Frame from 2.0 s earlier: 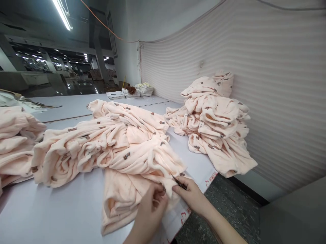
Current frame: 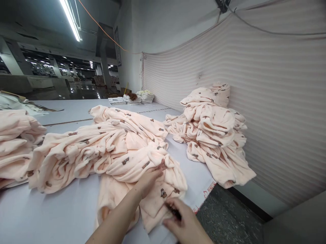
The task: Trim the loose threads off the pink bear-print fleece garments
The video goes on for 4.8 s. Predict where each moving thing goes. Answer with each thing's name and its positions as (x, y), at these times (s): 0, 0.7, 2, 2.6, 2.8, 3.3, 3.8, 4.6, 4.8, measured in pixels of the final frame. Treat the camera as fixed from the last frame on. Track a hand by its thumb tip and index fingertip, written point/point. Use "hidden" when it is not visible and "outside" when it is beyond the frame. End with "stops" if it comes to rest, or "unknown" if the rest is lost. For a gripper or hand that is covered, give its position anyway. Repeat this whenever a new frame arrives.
black thread snips: (174, 211) (159, 179) (156, 180) (161, 180) (155, 185) (162, 207) (164, 203) (160, 201) (159, 197)
left hand: (163, 166)/(165, 160) (152, 193)/(149, 185) (137, 181)/(144, 177) (142, 180)/(150, 176) (143, 178)/(152, 176) (143, 182)/(148, 183) (150, 205)/(152, 202) (148, 207)/(151, 201) (148, 207)/(152, 201)
right hand: (169, 215)/(166, 203) (153, 179)/(151, 173) (151, 183)/(148, 181) (157, 183)/(153, 181) (156, 185)/(153, 181) (163, 211)/(157, 209) (164, 205)/(159, 201) (162, 204)/(155, 197) (160, 198)/(154, 195)

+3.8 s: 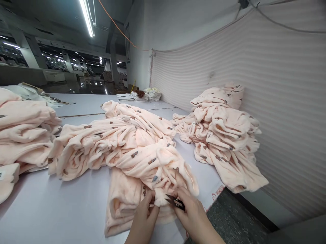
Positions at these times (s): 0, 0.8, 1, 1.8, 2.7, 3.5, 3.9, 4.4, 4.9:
black thread snips: (175, 202) (171, 200) (170, 196) (175, 187) (171, 184) (170, 193) (169, 192) (176, 193) (189, 198)
left hand: (161, 202)/(163, 200) (159, 204)/(162, 199) (158, 205)/(162, 199) (154, 184)/(161, 183) (160, 189)/(165, 181) (162, 188)/(167, 183) (163, 188)/(168, 182) (163, 188)/(170, 183) (168, 180)/(173, 177)
right hand: (174, 204)/(170, 200) (173, 203)/(166, 195) (171, 196)/(165, 193) (170, 188)/(169, 185) (171, 187)/(166, 182) (172, 195)/(166, 187) (171, 196)/(166, 188) (172, 191)/(167, 189) (176, 197)/(174, 204)

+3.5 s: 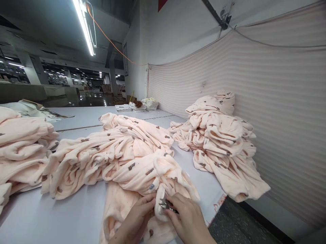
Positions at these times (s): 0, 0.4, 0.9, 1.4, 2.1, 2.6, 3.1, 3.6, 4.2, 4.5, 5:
black thread snips: (169, 206) (168, 205) (174, 206) (187, 210) (163, 215) (165, 215) (163, 193) (158, 197) (157, 202) (155, 210) (131, 211)
left hand: (159, 201)/(165, 195) (160, 201)/(166, 194) (161, 201)/(167, 195) (165, 191)/(170, 188) (153, 230)/(151, 225) (153, 222)/(152, 222) (144, 207)/(149, 204) (138, 198)/(148, 194) (137, 190)/(153, 193) (141, 177)/(152, 196) (99, 234)/(104, 230)
right hand: (170, 208)/(164, 200) (169, 209)/(164, 201) (171, 203)/(166, 202) (174, 210)/(173, 218) (163, 219)/(161, 215) (164, 216)/(159, 213) (163, 195)/(157, 189) (155, 198)/(151, 197) (158, 200)/(154, 194) (148, 211)/(148, 203) (128, 213)/(128, 211)

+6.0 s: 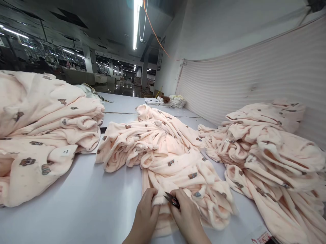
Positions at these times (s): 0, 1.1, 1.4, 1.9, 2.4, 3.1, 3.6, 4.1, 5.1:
black thread snips: (172, 200) (168, 201) (175, 197) (175, 186) (170, 191) (172, 190) (166, 199) (185, 211) (162, 207)
left hand: (155, 202)/(159, 197) (157, 203)/(163, 194) (157, 203)/(162, 193) (159, 184)/(168, 186) (160, 182)/(169, 181) (159, 180)/(169, 181) (160, 179)/(169, 179) (165, 185)/(169, 180) (148, 193)/(144, 193)
right hand: (175, 203)/(170, 199) (170, 203)/(166, 194) (173, 200)/(171, 191) (174, 187)/(173, 187) (171, 193)/(167, 185) (170, 188)/(166, 185) (164, 199)/(161, 197) (173, 202)/(172, 192) (158, 210)/(153, 199)

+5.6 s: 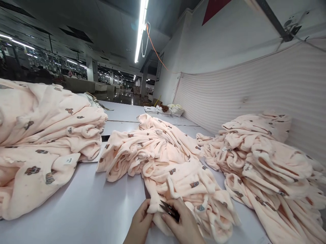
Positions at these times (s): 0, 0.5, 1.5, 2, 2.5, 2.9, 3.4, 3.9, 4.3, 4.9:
black thread snips: (170, 211) (168, 209) (166, 211) (172, 209) (171, 199) (170, 193) (170, 201) (164, 209) (164, 205) (162, 214)
left hand: (157, 208)/(158, 204) (158, 209)/(160, 203) (156, 211)/(159, 206) (156, 214)/(159, 209) (155, 209)/(156, 202) (151, 204)/(159, 205) (147, 198)/(158, 198) (147, 198)/(160, 197) (144, 196)/(162, 199) (153, 203)/(158, 197)
right hand: (167, 213)/(164, 207) (167, 212)/(162, 204) (163, 212)/(160, 207) (162, 209)/(161, 198) unknown

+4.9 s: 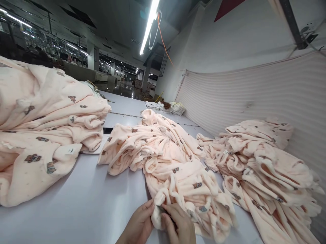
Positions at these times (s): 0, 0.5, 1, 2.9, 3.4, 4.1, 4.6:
black thread snips: (166, 212) (172, 198) (175, 216) (244, 181) (232, 196) (211, 221) outside
bundle of pink bear-print fleece garments: (164, 157) (164, 157) (164, 157) (181, 165) (165, 158) (142, 175) (146, 175)
left hand: (158, 202)/(164, 196) (162, 210)/(168, 199) (157, 206)/(160, 204) (196, 163)/(193, 165) (185, 174)/(179, 182) (168, 213)/(175, 193) outside/(182, 222)
right hand: (165, 215)/(160, 206) (169, 202)/(169, 191) (168, 216)/(165, 210) (242, 177)/(234, 175) unknown

